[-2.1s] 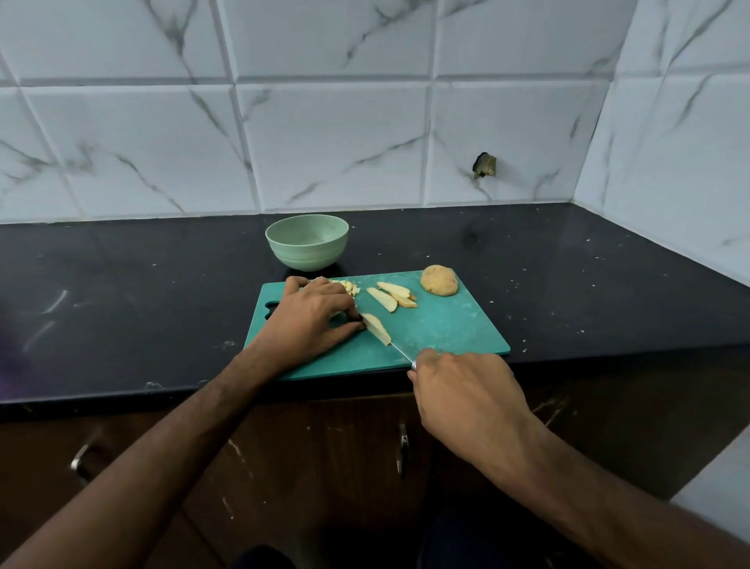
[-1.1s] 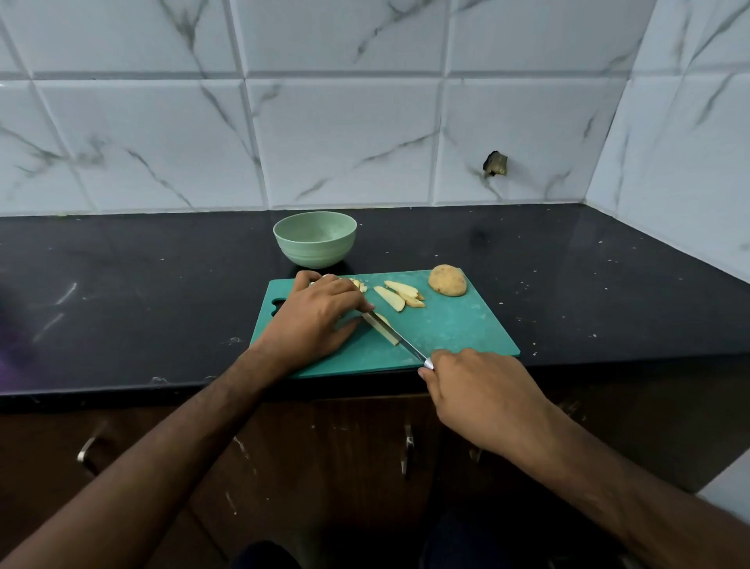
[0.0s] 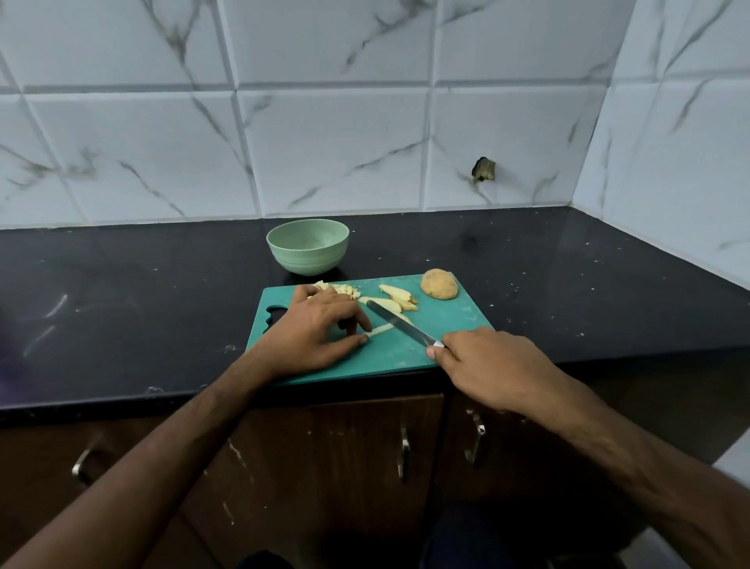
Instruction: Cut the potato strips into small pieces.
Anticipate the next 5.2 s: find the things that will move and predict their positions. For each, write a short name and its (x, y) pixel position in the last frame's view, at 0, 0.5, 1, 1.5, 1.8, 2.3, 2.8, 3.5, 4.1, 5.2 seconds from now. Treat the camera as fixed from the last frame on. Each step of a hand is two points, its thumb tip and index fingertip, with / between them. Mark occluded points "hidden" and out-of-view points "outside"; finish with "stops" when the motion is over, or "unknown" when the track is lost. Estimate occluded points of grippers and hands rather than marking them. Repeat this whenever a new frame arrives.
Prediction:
kitchen knife with black handle: (427, 339) (436, 357) (429, 359) (426, 359) (422, 341) (416, 350) (409, 361) (409, 353) (402, 356) (427, 265)
left hand: (367, 332)/(367, 327) (360, 335)/(375, 334) (354, 342)/(374, 330) (354, 342)/(370, 331) (354, 343)/(364, 334) (355, 343)/(355, 339) (355, 343)/(354, 340) (353, 343)/(340, 340) (352, 343)/(340, 342) (366, 337)/(390, 321)
right hand: (426, 342)/(452, 367) (436, 360)/(459, 378) (427, 361)/(449, 378) (423, 362)/(445, 381) (420, 343)/(444, 366) (413, 351)/(441, 377) (405, 366)/(432, 387) (407, 355)/(432, 381) (398, 357)/(427, 383) (430, 271)/(437, 302)

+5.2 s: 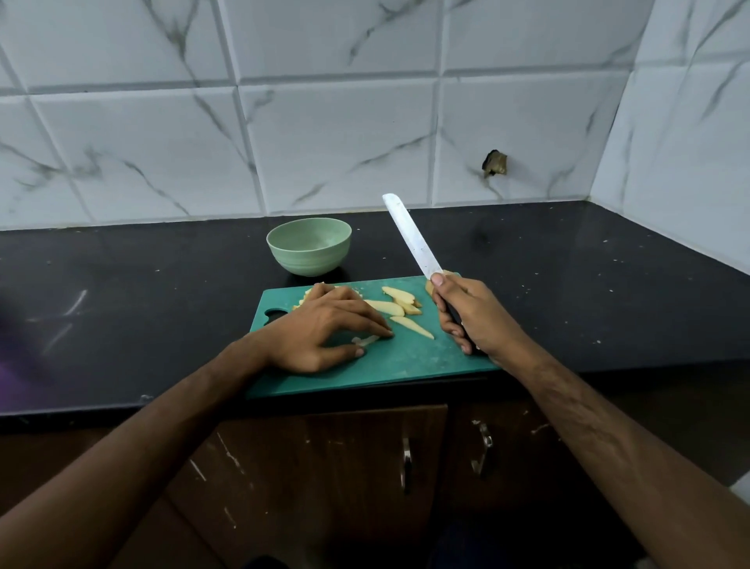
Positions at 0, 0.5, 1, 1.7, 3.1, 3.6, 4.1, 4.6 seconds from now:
kitchen knife with black handle: (430, 267) (428, 269) (429, 268) (428, 267) (432, 365) (420, 353) (410, 363) (423, 371)
pale potato strip: (369, 340) (351, 330) (345, 315) hidden hidden hidden hidden hidden
tapered potato strip: (411, 326) (411, 326) (411, 326) (412, 326) (370, 335) stops
left hand: (365, 343)/(391, 326) (362, 334)/(369, 324) (348, 306)/(350, 300) (402, 320)/(408, 312) (362, 342)/(368, 339) (347, 346)/(357, 333) stops
right hand: (433, 274)/(441, 307) (432, 277)/(440, 309) (431, 276)/(439, 310) (431, 276)/(437, 309) (432, 368)/(458, 400) (422, 355)/(446, 384) (409, 367)/(433, 396) (423, 374)/(453, 403)

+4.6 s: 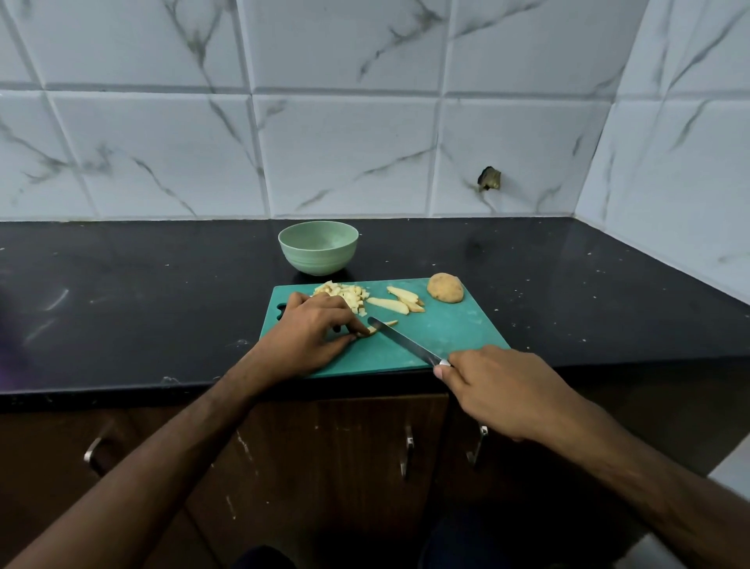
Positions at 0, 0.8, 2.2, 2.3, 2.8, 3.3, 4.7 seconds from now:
kitchen knife with black handle: (431, 358) (423, 365) (444, 344) (444, 349) (445, 338) (443, 257) (442, 258)
thick potato slice with skin: (390, 305) (390, 305) (390, 305) (390, 305) (390, 305) (390, 305) (404, 315)
left hand: (356, 335)/(369, 330) (360, 334)/(364, 329) (357, 334)/(372, 323) (358, 334)/(377, 323) (365, 333)/(375, 317) (389, 327)/(403, 321) (398, 311)/(398, 308)
right hand: (432, 360)/(458, 387) (423, 368)/(446, 392) (444, 346)/(468, 372) (444, 352)/(469, 379) (446, 339)/(468, 371) (448, 266)/(449, 299) (447, 266)/(444, 298)

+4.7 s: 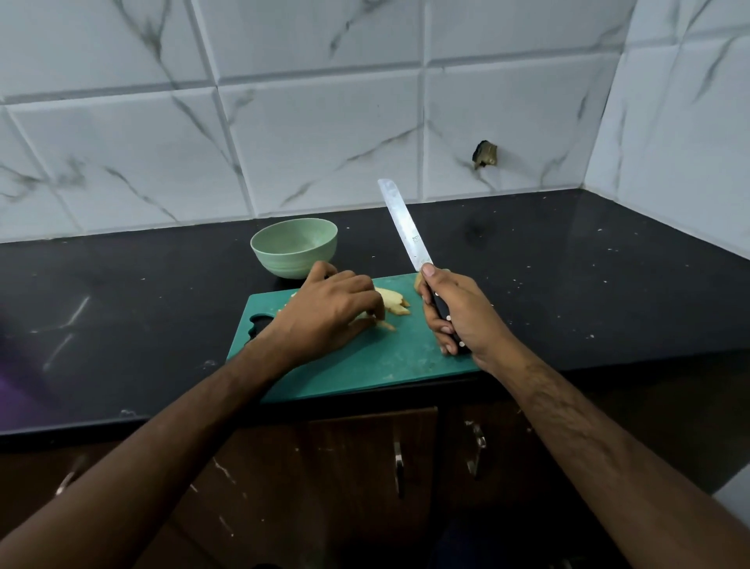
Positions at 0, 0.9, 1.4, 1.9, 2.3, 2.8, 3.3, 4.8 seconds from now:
kitchen knife with black handle: (420, 256) (418, 364) (406, 370) (404, 377) (405, 371) (403, 373) (427, 335) (433, 374)
thick potato slice with skin: (381, 323) (374, 348) (365, 350) (368, 348) (367, 347) (368, 349) (365, 348) (361, 351)
left hand: (376, 317)/(376, 314) (364, 345)/(360, 333) (362, 345)/(355, 336) (362, 346)/(354, 342) (354, 337)/(356, 320) (353, 341)/(354, 329) (359, 343)/(359, 315) (346, 355)/(358, 345)
right hand: (425, 265)/(425, 301) (420, 369)/(443, 401) (405, 374)/(431, 398) (398, 387)/(422, 390) (404, 379)/(428, 395) (399, 384)/(423, 398) (427, 337)/(454, 367) (431, 372)/(475, 405)

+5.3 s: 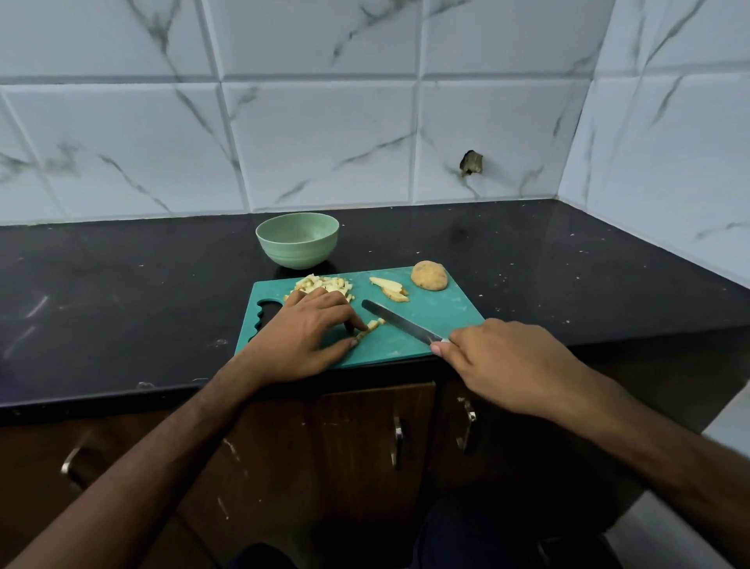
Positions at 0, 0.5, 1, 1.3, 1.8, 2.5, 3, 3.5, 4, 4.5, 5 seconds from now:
kitchen knife with black handle: (434, 339) (429, 337) (424, 340) (421, 357) (423, 360) (431, 342) (426, 260) (413, 251) (412, 251) (409, 255) (426, 313)
straight potato stick: (392, 314) (392, 314) (392, 314) (392, 314) (392, 314) (392, 314) (392, 314) (392, 314) (396, 315) (372, 315) (373, 316)
left hand: (358, 337)/(362, 328) (358, 337)/(361, 329) (356, 338)/(356, 332) (356, 338)/(357, 331) (355, 337)/(354, 332) (355, 336)/(344, 327) (362, 327)/(378, 312) (359, 306)/(358, 304) (377, 305)/(385, 305) (348, 311)/(362, 309) (352, 320)/(361, 316)
right hand: (429, 338)/(463, 367) (425, 339)/(457, 365) (421, 341)/(451, 364) (417, 359)/(449, 380) (418, 361)/(454, 387) (433, 342)/(465, 375) (432, 264)/(447, 301) (417, 256)/(421, 289) (417, 256)/(419, 290) (414, 258)/(418, 293) (427, 316)/(452, 341)

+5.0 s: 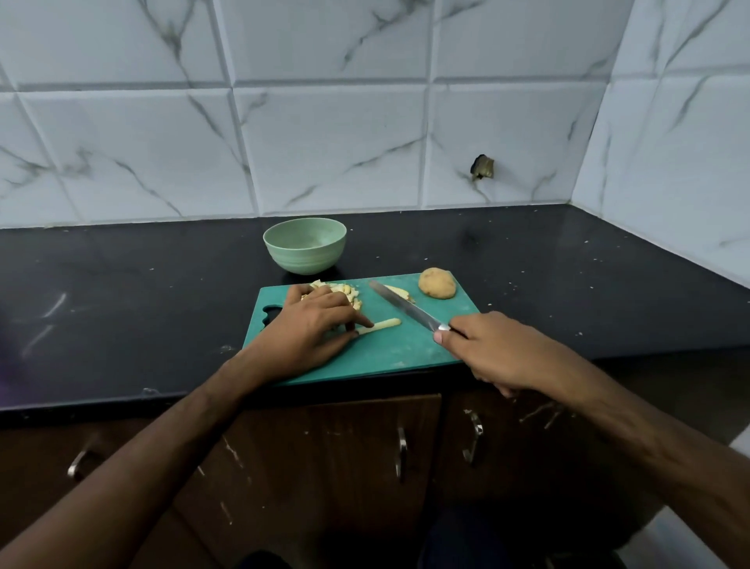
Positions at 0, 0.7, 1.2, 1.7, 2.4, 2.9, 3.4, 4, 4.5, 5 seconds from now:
kitchen knife with black handle: (432, 324) (439, 351) (436, 352) (438, 339) (428, 354) (431, 358) (431, 364) (430, 367) (430, 358) (430, 352)
left hand: (357, 330)/(366, 325) (360, 334)/(370, 326) (357, 335)/(371, 325) (355, 336)/(371, 326) (354, 336)/(371, 326) (355, 337)/(368, 332) (355, 336)/(365, 333) (358, 337)/(358, 336) (357, 338)/(349, 338) (356, 337)/(346, 334)
right hand: (433, 327)/(458, 354) (439, 356)/(463, 382) (436, 355)/(460, 383) (437, 343)/(459, 368) (428, 356)/(450, 379) (429, 363)/(456, 384) (429, 368)/(462, 394) (429, 372)/(463, 396) (430, 363)/(464, 389) (429, 355)/(458, 379)

